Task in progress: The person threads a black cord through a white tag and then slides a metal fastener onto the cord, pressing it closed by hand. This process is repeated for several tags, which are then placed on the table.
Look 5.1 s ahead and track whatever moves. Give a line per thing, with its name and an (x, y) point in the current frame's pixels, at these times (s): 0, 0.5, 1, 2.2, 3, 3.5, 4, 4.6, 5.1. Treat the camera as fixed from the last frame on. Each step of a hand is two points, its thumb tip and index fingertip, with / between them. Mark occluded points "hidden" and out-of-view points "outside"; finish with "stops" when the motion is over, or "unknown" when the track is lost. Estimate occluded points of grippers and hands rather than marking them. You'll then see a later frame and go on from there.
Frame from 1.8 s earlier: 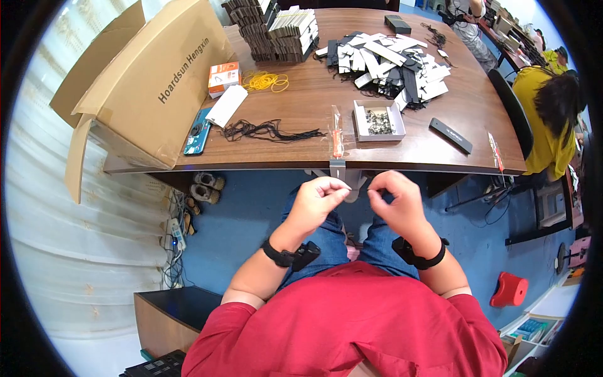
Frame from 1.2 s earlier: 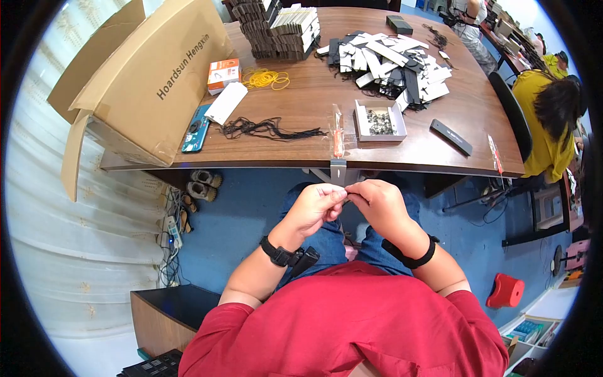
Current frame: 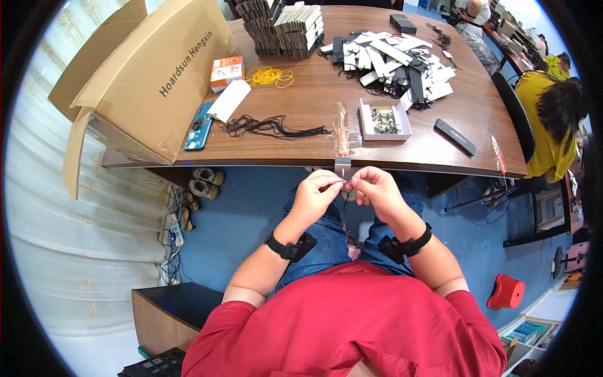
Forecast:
black and white tag: (343, 170) (343, 170) (341, 169) (342, 173) (340, 180) (341, 190) (343, 193) (352, 184) (343, 205)
black cord: (343, 182) (342, 182) (342, 180) (341, 180) (342, 183) (338, 192) (338, 198) (349, 189) (342, 197)
left hand: (339, 183)/(341, 182) (341, 185)/(346, 183) (342, 186)/(346, 185) (342, 186)/(346, 186) (341, 192)/(345, 192) (336, 201)/(341, 203) (332, 208)/(337, 211) (323, 199)/(321, 192) (340, 191)/(348, 184)
right hand: (352, 181)/(352, 182) (345, 185)/(346, 187) (352, 176)/(349, 166) (348, 177)/(350, 170) (350, 180)/(353, 174) (349, 186)/(350, 180) (344, 177)/(343, 181) (368, 174)/(353, 166) (349, 206)/(340, 191)

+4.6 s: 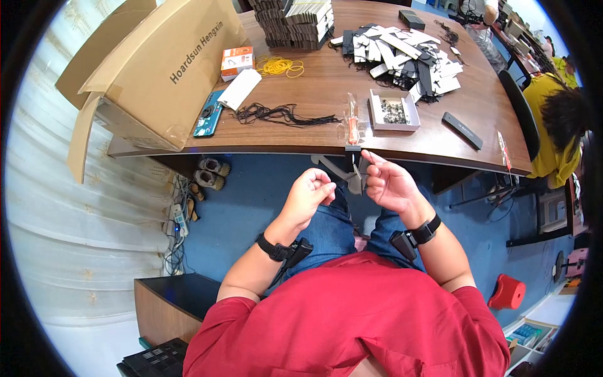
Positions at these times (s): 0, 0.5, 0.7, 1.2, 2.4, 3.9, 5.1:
black and white tag: (363, 172) (353, 192) (359, 190) (376, 186) (365, 192) hidden hidden
black cord: (359, 176) (352, 183) (354, 183) (373, 184) (388, 180) hidden hidden
black and white tag: hidden hidden hidden hidden hidden (231, 94) (354, 158)
left hand: (333, 185)/(331, 179) (350, 177)/(358, 172) (351, 183)/(362, 175) (368, 205)/(377, 174) (356, 198)/(352, 195) (222, 97)/(221, 92) (347, 157)/(345, 150)
right hand: (378, 161)/(364, 153) (359, 193)/(351, 177) (359, 190)/(361, 186) (376, 184)/(371, 182) (410, 155)/(406, 157) (421, 118)/(426, 105) (385, 151)/(387, 149)

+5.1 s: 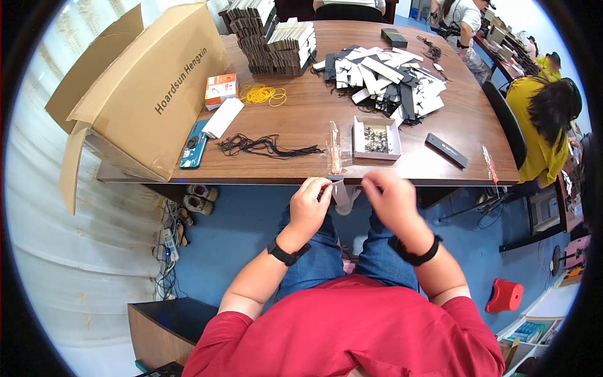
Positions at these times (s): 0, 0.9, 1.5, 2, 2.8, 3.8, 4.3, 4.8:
black cord: hidden hidden hidden (287, 152) (307, 140) (358, 226) (361, 221) (362, 217)
left hand: (330, 188)/(327, 181) (327, 207)/(328, 204) (287, 158)/(283, 155) (286, 152)/(284, 153) (296, 143)/(297, 140) (343, 206)/(341, 173) (355, 228)/(356, 222) (354, 223)/(356, 216)
right hand: (367, 182)/(370, 180) (385, 139)/(386, 141) (383, 138)/(385, 140) (382, 134)/(383, 134) (321, 153)/(317, 140) (368, 229)/(370, 223) (372, 222)/(370, 218) (383, 215)/(379, 208)

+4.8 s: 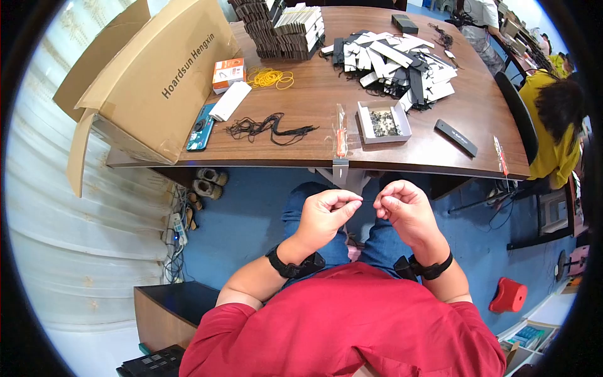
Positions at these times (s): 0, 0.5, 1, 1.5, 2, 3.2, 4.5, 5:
black cord: (366, 200) (363, 199) (346, 205) (330, 217) (321, 230) (351, 201) stops
small metal fastener: (375, 205) (370, 201) (358, 202) hidden hidden (354, 201) (365, 196) (363, 201)
left hand: (356, 205)/(359, 199) (355, 204)/(357, 199) (351, 207)/(354, 201) (328, 217)/(328, 216) (296, 183)/(301, 181) (345, 201)/(345, 197) (351, 205)/(351, 205) (353, 202)/(356, 202)
right hand: (387, 198)/(383, 192) (378, 202)/(371, 186) (363, 206)/(363, 198) (339, 225)/(339, 219) (332, 239)/(330, 238) (359, 204)/(361, 197) (368, 201)/(371, 197) (358, 213)/(361, 208)

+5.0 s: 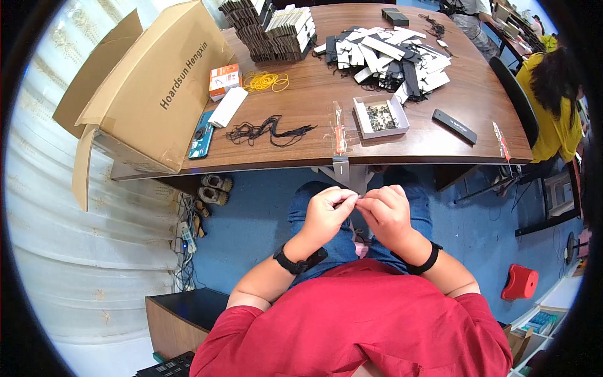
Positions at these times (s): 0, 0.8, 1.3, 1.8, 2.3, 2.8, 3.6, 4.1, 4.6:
black cord: (356, 198) (349, 209) (351, 210) (350, 204) (354, 198) (359, 198) (364, 199) stops
left hand: (354, 198)/(358, 197) (355, 206)/(355, 203) (360, 212)/(361, 208) (359, 206)/(359, 202) (353, 193)/(354, 194) (356, 196)/(358, 191) (361, 200)/(361, 199) stops
right hand: (360, 208)/(363, 203) (365, 203)/(363, 207) (367, 206)/(368, 213) (362, 207)/(365, 204) (362, 202)/(367, 196) (366, 201)/(372, 198) (373, 202)/(377, 200) (374, 204)/(375, 197) (371, 206)/(375, 202)

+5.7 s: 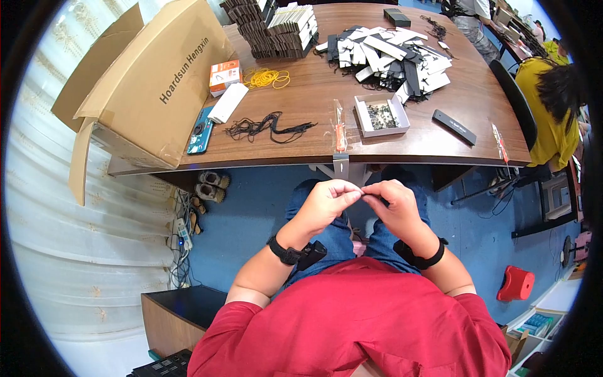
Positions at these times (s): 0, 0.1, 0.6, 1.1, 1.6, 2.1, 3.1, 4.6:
black cord: (363, 194) (358, 186) (348, 186) (344, 184) (341, 179) (343, 185) (342, 177) (339, 181)
left hand: (358, 193)/(362, 194) (345, 188)/(351, 188) (342, 185)/(345, 185) (338, 182)/(346, 182) (336, 179)/(337, 174) (336, 174)/(337, 174) (342, 181)/(343, 179) (339, 186)/(341, 185)
right hand: (366, 201)/(367, 191) (371, 191)/(373, 186) (347, 196)/(346, 177) (339, 188)/(340, 185) (342, 183)/(344, 184) (350, 177)/(350, 179) (347, 172)/(346, 162) (343, 177)/(345, 171)

